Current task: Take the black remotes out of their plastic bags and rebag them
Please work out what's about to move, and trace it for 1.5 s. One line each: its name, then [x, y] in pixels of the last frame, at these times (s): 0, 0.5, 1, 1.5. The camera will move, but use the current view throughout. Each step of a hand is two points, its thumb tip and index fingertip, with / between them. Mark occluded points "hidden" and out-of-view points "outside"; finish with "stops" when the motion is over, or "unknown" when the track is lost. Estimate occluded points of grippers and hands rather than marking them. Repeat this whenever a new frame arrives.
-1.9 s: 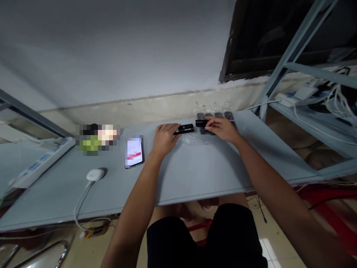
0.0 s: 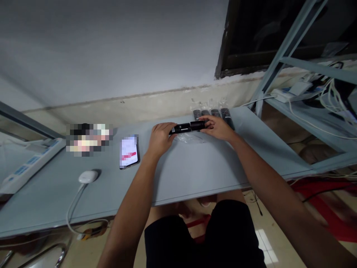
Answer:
black remote control: [181, 129] [181, 129] [180, 128] [188, 132]
left hand: [175, 134]/[178, 125] [175, 134]/[178, 126] [174, 133]/[177, 125] [185, 137]/[189, 128]
right hand: [201, 132]/[198, 120] [201, 133]/[198, 120] [200, 128]/[198, 119] [194, 128]/[194, 131]

